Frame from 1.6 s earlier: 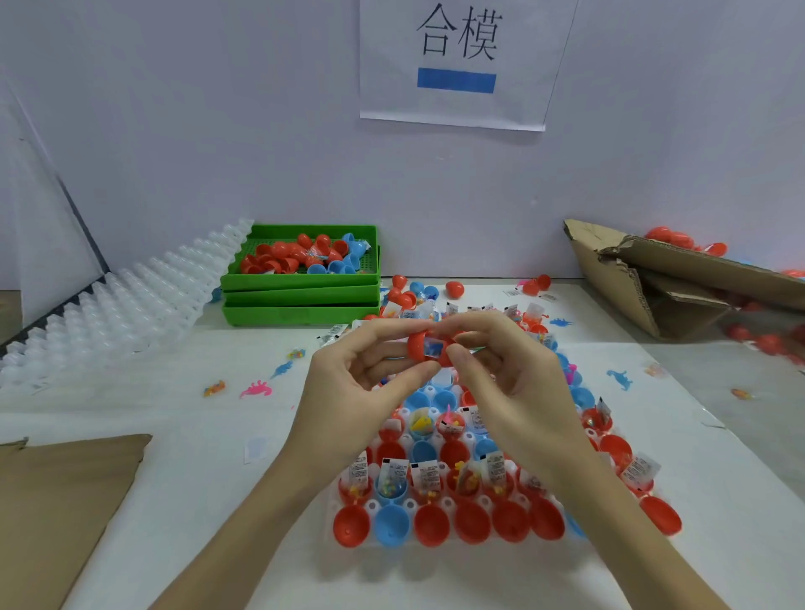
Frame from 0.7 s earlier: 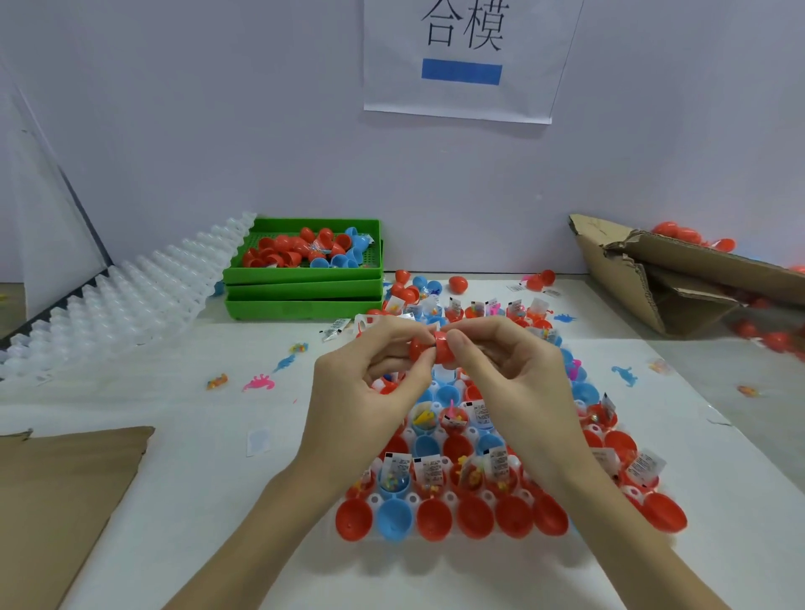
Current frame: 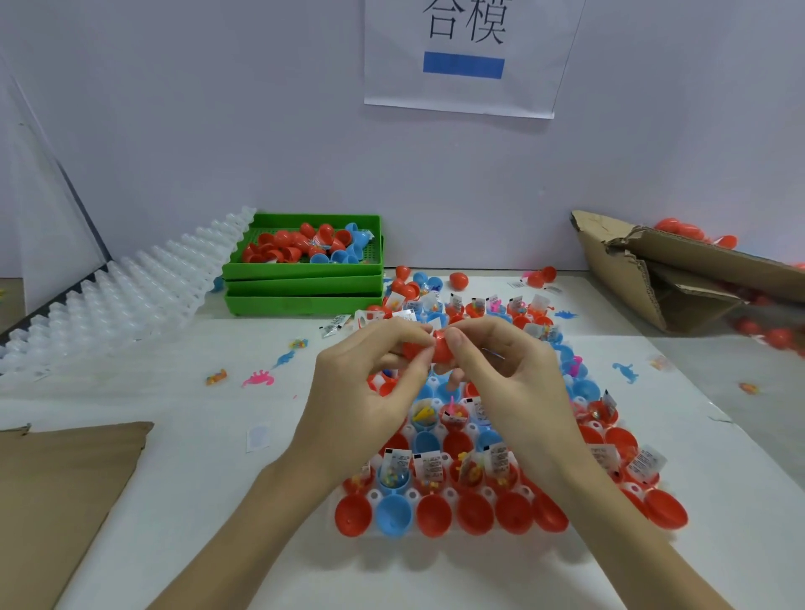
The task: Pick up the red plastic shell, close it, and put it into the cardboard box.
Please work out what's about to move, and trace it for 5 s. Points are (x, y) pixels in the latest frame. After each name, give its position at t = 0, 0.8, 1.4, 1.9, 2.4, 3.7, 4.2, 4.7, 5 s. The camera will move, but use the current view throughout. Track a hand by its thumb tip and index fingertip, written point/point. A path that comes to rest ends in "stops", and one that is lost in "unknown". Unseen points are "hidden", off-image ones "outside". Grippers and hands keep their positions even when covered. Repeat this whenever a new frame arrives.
red plastic egg shell: (433, 347) (431, 347) (430, 345) (436, 344) (438, 342) hidden hidden (462, 342) (439, 360)
left hand: (426, 352)/(431, 338) (417, 354)/(424, 343) (436, 367)/(428, 318) (435, 362)/(429, 313) (439, 360)/(429, 308) unknown

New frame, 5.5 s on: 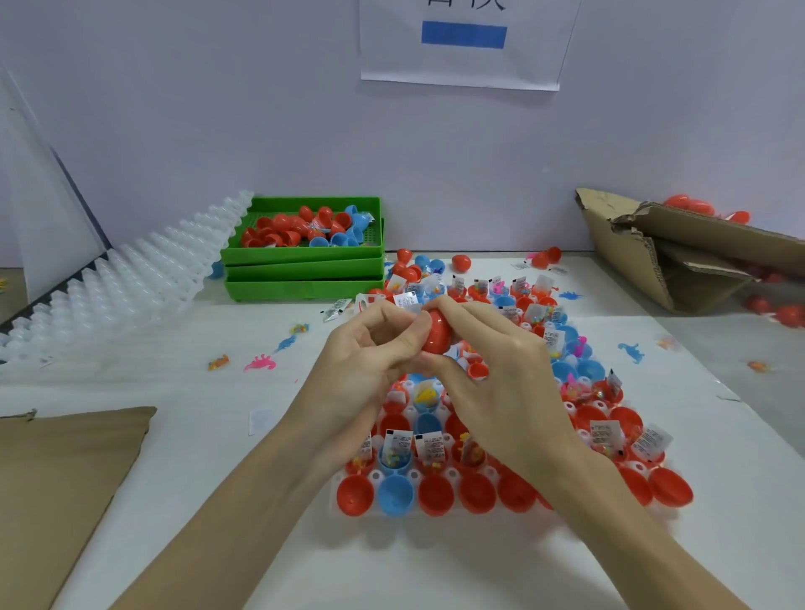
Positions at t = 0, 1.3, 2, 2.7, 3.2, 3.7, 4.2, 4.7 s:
red plastic egg shell: hidden (361, 316) (361, 316) (389, 298) (401, 302) (404, 313) stops
left hand: (429, 320)/(433, 332) (323, 292)/(337, 303) (350, 337)/(363, 332) (395, 320)/(379, 303) (396, 313)/(392, 273) (397, 308)/(399, 295) stops
right hand: (422, 342)/(425, 301) (478, 308)/(468, 303) (447, 325)/(438, 325) (432, 310)/(424, 279) (426, 312)/(411, 288) (407, 327)/(405, 283) (410, 314)/(407, 291) (408, 314)/(407, 295)

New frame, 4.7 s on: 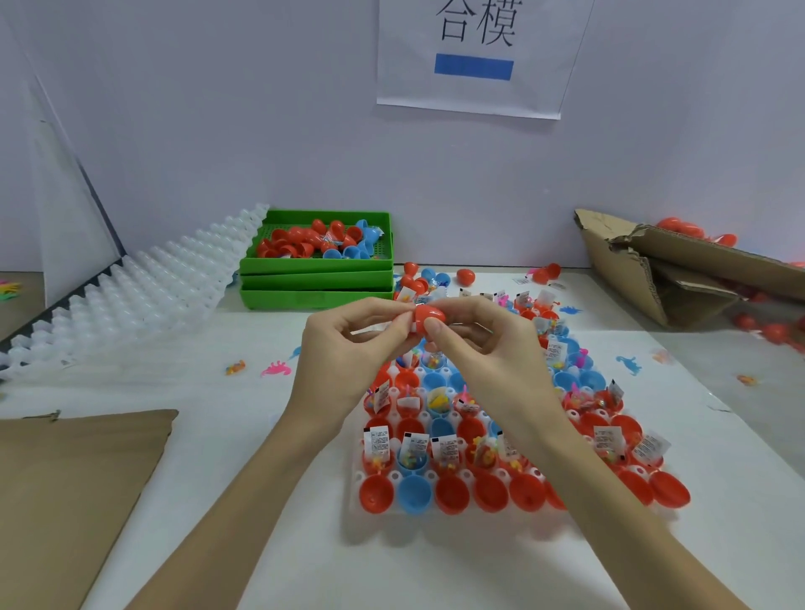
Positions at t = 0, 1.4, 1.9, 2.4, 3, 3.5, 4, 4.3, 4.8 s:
left hand: (410, 320)/(413, 307) (420, 334)/(412, 290) (424, 337)/(414, 294) (418, 341)/(415, 299) (421, 340)/(412, 302) (430, 341)/(421, 303) (428, 339)/(420, 304) (428, 336)/(418, 298) (436, 331)/(418, 291)
right hand: (428, 324)/(426, 307) (434, 322)/(428, 294) (435, 324)/(433, 286) (436, 331)/(440, 285) (434, 331)/(429, 289) (420, 336)/(418, 304) (421, 333)/(419, 305) (418, 328)/(424, 296) (453, 310)/(436, 287)

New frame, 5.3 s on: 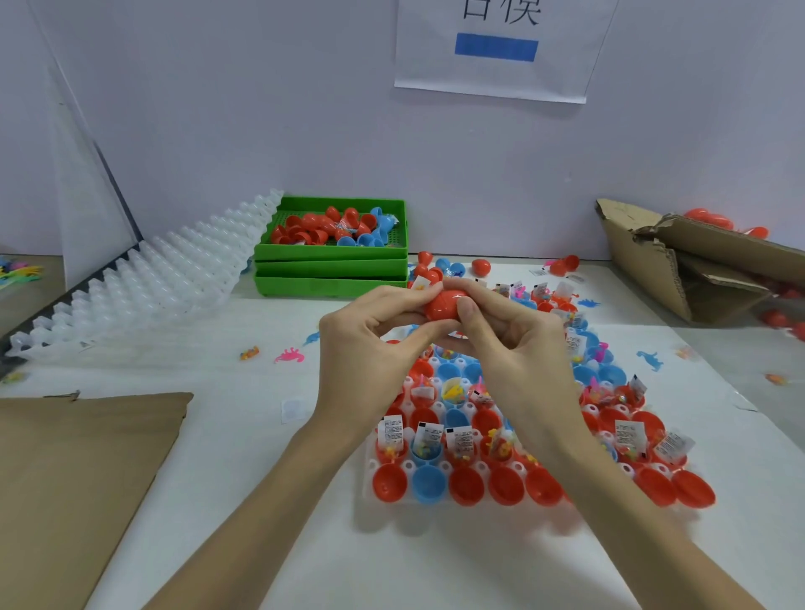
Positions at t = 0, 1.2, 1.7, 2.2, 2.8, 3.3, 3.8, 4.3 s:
red plastic egg shell: (447, 307) (463, 320) (468, 315) (464, 312) (462, 309) (452, 306) (459, 304) (461, 304)
left hand: (448, 323)/(433, 282) (476, 341)/(468, 292) (485, 336)/(471, 277) (482, 329)/(476, 293) (429, 284)/(452, 282) (430, 302)/(448, 294) (449, 313)/(453, 301) (463, 315)/(453, 292)
right hand: (464, 307)/(450, 281) (466, 332)/(423, 306) (473, 311)/(422, 308) (474, 306)/(431, 312) (434, 328)/(453, 281) (433, 330)/(451, 260) (445, 330)/(471, 266) (455, 328)/(474, 271)

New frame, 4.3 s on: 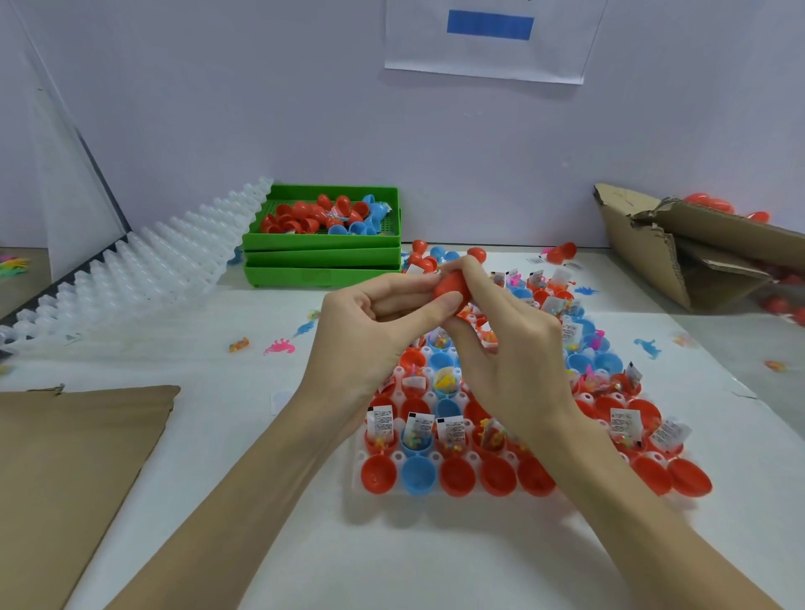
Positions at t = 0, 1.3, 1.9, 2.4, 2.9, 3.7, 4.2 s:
red plastic egg shell: (452, 291) (455, 271) (419, 287) (359, 250) (310, 221) stops
left hand: (452, 302)/(443, 278) (438, 279)/(437, 254) (421, 285)/(416, 270) (319, 206)/(311, 188) (387, 286)/(409, 285) (388, 290)/(403, 291) (387, 290)/(401, 299)
right hand: (445, 315)/(465, 256) (449, 286)/(438, 248) (452, 282)/(409, 294) (506, 265)/(460, 284) (514, 267)/(470, 289) (507, 273)/(464, 295) (504, 274)/(461, 297)

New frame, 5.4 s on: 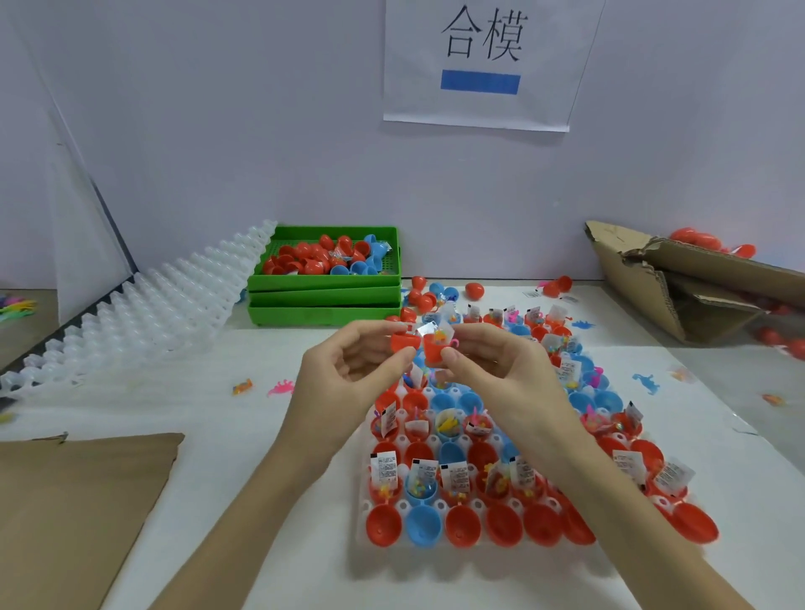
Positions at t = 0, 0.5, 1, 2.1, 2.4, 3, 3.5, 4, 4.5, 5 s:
left hand: (409, 354)/(406, 328) (418, 356)/(405, 306) (403, 348)/(401, 321) (404, 352)/(406, 323) (412, 363)/(404, 314) (417, 368)/(405, 331) (417, 364)/(392, 320) (415, 369)/(402, 313) (409, 377)/(407, 331) (422, 377)/(412, 337)
right hand: (443, 352)/(440, 330) (421, 367)/(423, 330) (412, 369)/(417, 330) (416, 359)/(420, 329) (427, 348)/(420, 317) (438, 346)/(431, 321) (427, 351)/(426, 324) (427, 361)/(422, 323) (405, 371)/(420, 339) (397, 376)/(421, 339)

